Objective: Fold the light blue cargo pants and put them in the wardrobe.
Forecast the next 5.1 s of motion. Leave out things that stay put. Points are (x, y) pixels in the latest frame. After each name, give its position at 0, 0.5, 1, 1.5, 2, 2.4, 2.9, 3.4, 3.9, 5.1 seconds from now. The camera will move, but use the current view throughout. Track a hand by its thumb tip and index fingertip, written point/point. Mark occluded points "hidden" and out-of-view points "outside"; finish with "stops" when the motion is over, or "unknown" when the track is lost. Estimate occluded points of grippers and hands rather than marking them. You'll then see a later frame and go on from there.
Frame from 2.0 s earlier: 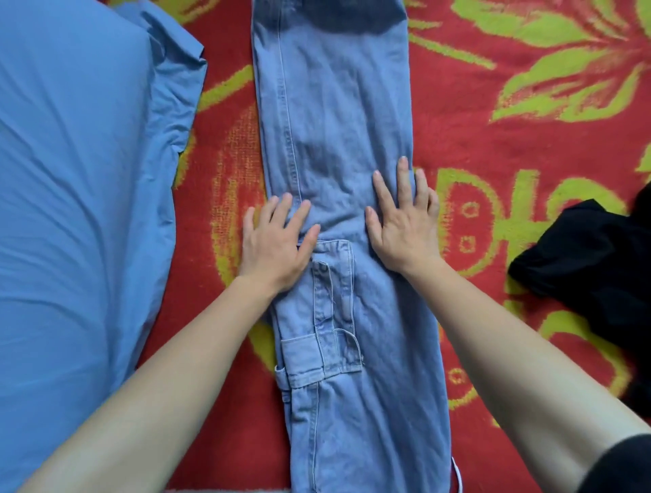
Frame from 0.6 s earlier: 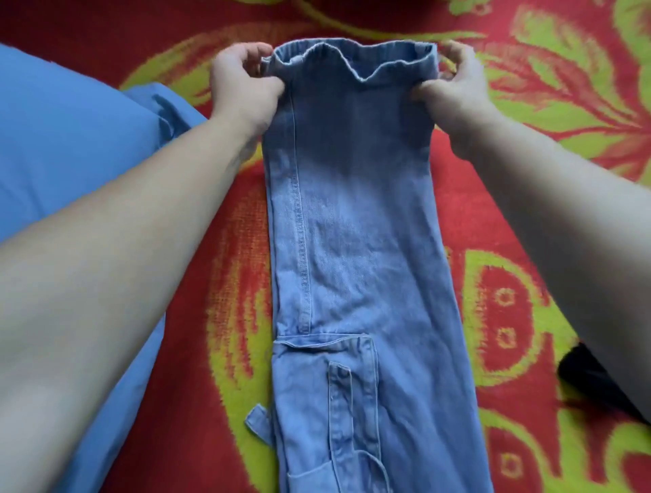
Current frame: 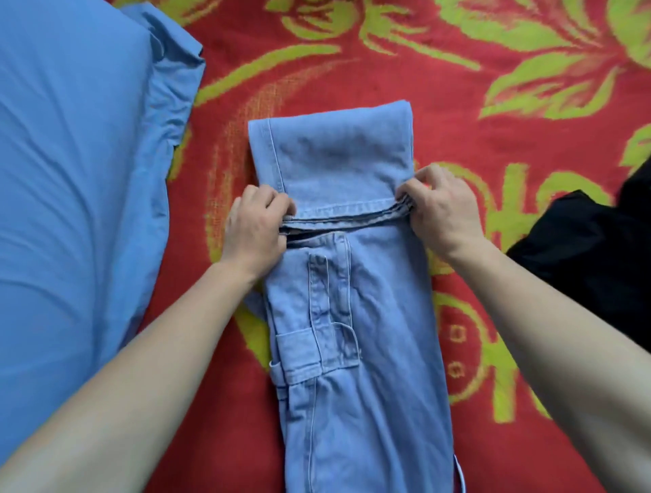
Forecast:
light blue cargo pants: (354, 305) (352, 314) (351, 291) (350, 300) (358, 320) (380, 431) (368, 421) (359, 393) (365, 407) (385, 325)
left hand: (267, 231)/(285, 216) (270, 259)/(290, 244) (308, 173)/(286, 139) (280, 161)/(252, 153) (270, 163)/(254, 138) (253, 377)/(269, 353) (282, 445)/(295, 424) (344, 362)/(324, 315) (309, 346)/(249, 314) (335, 267)/(318, 217)
right hand: (417, 204)/(403, 196) (429, 239)/(406, 234) (360, 172)/(373, 133) (381, 133)/(397, 131) (416, 149)/(421, 121) (471, 345)/(444, 297) (441, 425)/(414, 391) (380, 353)/(395, 309) (397, 351)/(436, 302) (473, 239)/(487, 214)

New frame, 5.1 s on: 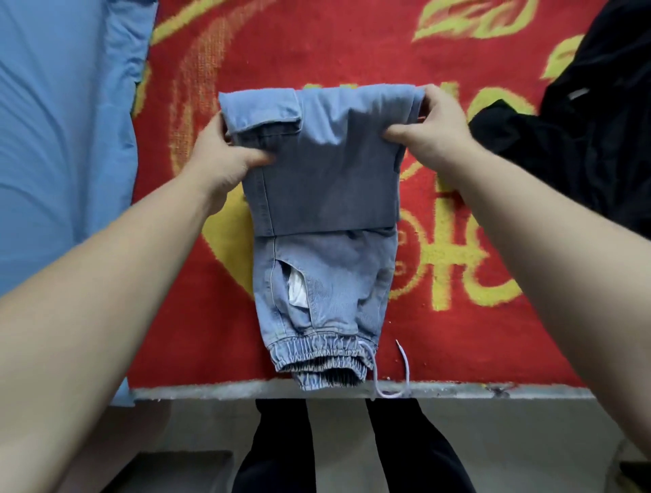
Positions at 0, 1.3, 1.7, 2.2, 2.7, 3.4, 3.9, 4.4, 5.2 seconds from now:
light blue cargo pants: (323, 219) (328, 294) (327, 296) (326, 294) (322, 286) (198, 223) hidden hidden hidden
left hand: (274, 165)/(259, 124) (314, 327)/(313, 293) (317, 380)/(319, 340) (313, 406)/(310, 335) (280, 363)/(294, 311) outside/(44, 268) unknown
right hand: (389, 133)/(403, 114) (351, 349)/(350, 312) (358, 361)/(392, 328) (357, 339)/(354, 332) (366, 310)/(358, 321) unknown

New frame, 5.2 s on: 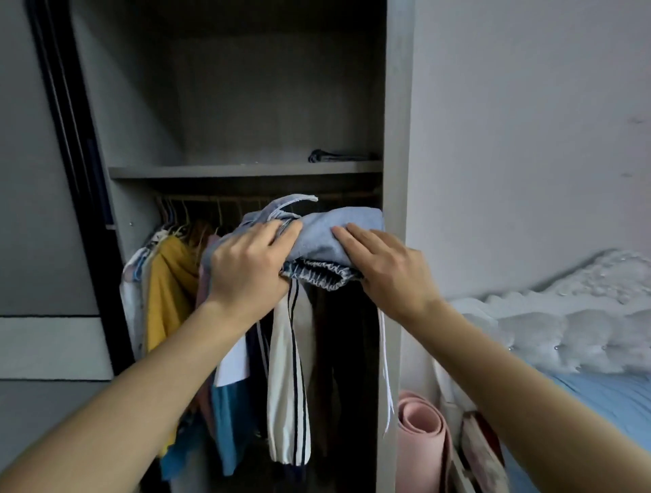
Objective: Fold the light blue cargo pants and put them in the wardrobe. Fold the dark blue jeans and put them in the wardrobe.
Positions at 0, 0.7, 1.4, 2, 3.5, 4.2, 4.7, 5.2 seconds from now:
light blue cargo pants: (313, 242) (242, 89) (253, 115) (265, 156) (225, 161) hidden hidden hidden
left hand: (271, 268)/(292, 224) (231, 90)/(229, 53) (242, 115)/(247, 98) (251, 171)/(267, 150) (300, 177)/(305, 159) unknown
right hand: (368, 263)/(341, 230) (277, 81)/(264, 48) (283, 112)/(271, 95) (300, 162)/(298, 153) (362, 189)/(381, 168) unknown

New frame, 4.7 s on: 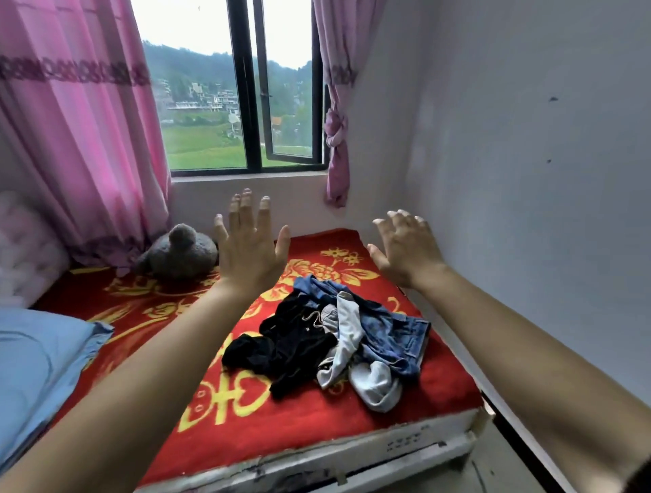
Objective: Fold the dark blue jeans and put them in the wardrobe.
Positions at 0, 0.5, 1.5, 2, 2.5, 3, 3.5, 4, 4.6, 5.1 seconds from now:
dark blue jeans: (381, 327) (381, 327) (382, 335) (378, 325) (353, 298) (325, 276) (313, 272) (320, 200) (302, 207) (259, 235)
left hand: (284, 229)/(263, 201) (355, 249)/(345, 232) (411, 376)/(406, 371) (365, 355)/(368, 352) (347, 273)/(333, 265) (269, 251)/(272, 246) (255, 242)/(254, 239) (264, 156)/(267, 143) (251, 153)/(247, 150) (206, 188)/(196, 187)
right hand: (369, 245)/(378, 220) (414, 261)/(421, 248) (426, 355)/(412, 339) (408, 344)/(411, 347) (389, 272)/(383, 271) (373, 249)/(365, 245) (363, 243)/(345, 235) (383, 162)/(375, 150) (338, 151)/(342, 149) (286, 181)/(285, 167)

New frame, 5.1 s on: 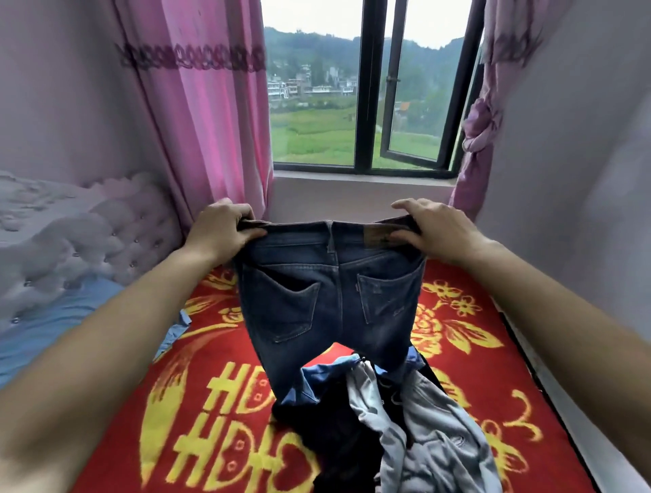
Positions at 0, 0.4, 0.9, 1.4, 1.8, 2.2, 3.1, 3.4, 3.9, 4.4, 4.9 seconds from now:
dark blue jeans: (334, 300) (244, 234) (227, 254) (252, 252) (247, 158) (209, 213) (220, 468) (231, 486) outside outside outside
left hand: (264, 231)/(250, 227) (119, 99)/(124, 98) (136, 97)/(115, 76) (172, 145)/(180, 138) (153, 82)/(152, 58) (141, 190)/(143, 173) outside outside outside outside outside
right hand: (389, 236)/(395, 208) (309, 114)/(341, 100) (305, 76)/(322, 55) (321, 143)/(333, 129) (317, 76)/(317, 66) (283, 182)/(294, 177) outside outside outside outside outside

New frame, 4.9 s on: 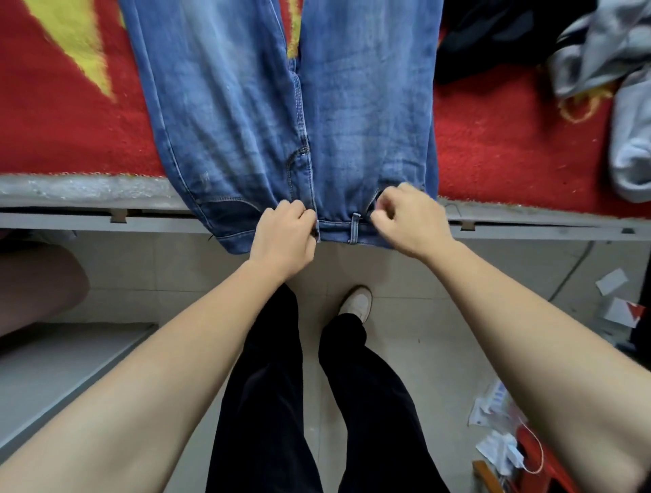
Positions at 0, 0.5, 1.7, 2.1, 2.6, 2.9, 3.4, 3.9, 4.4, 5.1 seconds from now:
dark blue jeans: (300, 112) (295, 105) (315, 123) (320, 131) (312, 115) (224, 96) (239, 135) (226, 93) (223, 31) (219, 14)
left hand: (304, 235)/(305, 222) (315, 227)/(318, 179) (320, 228)/(316, 186) (440, 213)/(407, 209) (400, 219)/(399, 213) (258, 225)/(241, 221) (196, 229)/(198, 228) (183, 90)/(171, 54) (181, 80)/(165, 48) outside
right hand: (379, 209)/(379, 210) (440, 146)/(433, 152) (455, 148)/(454, 150) (457, 81)/(452, 103) (439, 53)/(441, 59) (253, 7)/(261, 17) (187, 119)/(171, 117) (238, 47)/outside (239, 51)/(254, 8) outside

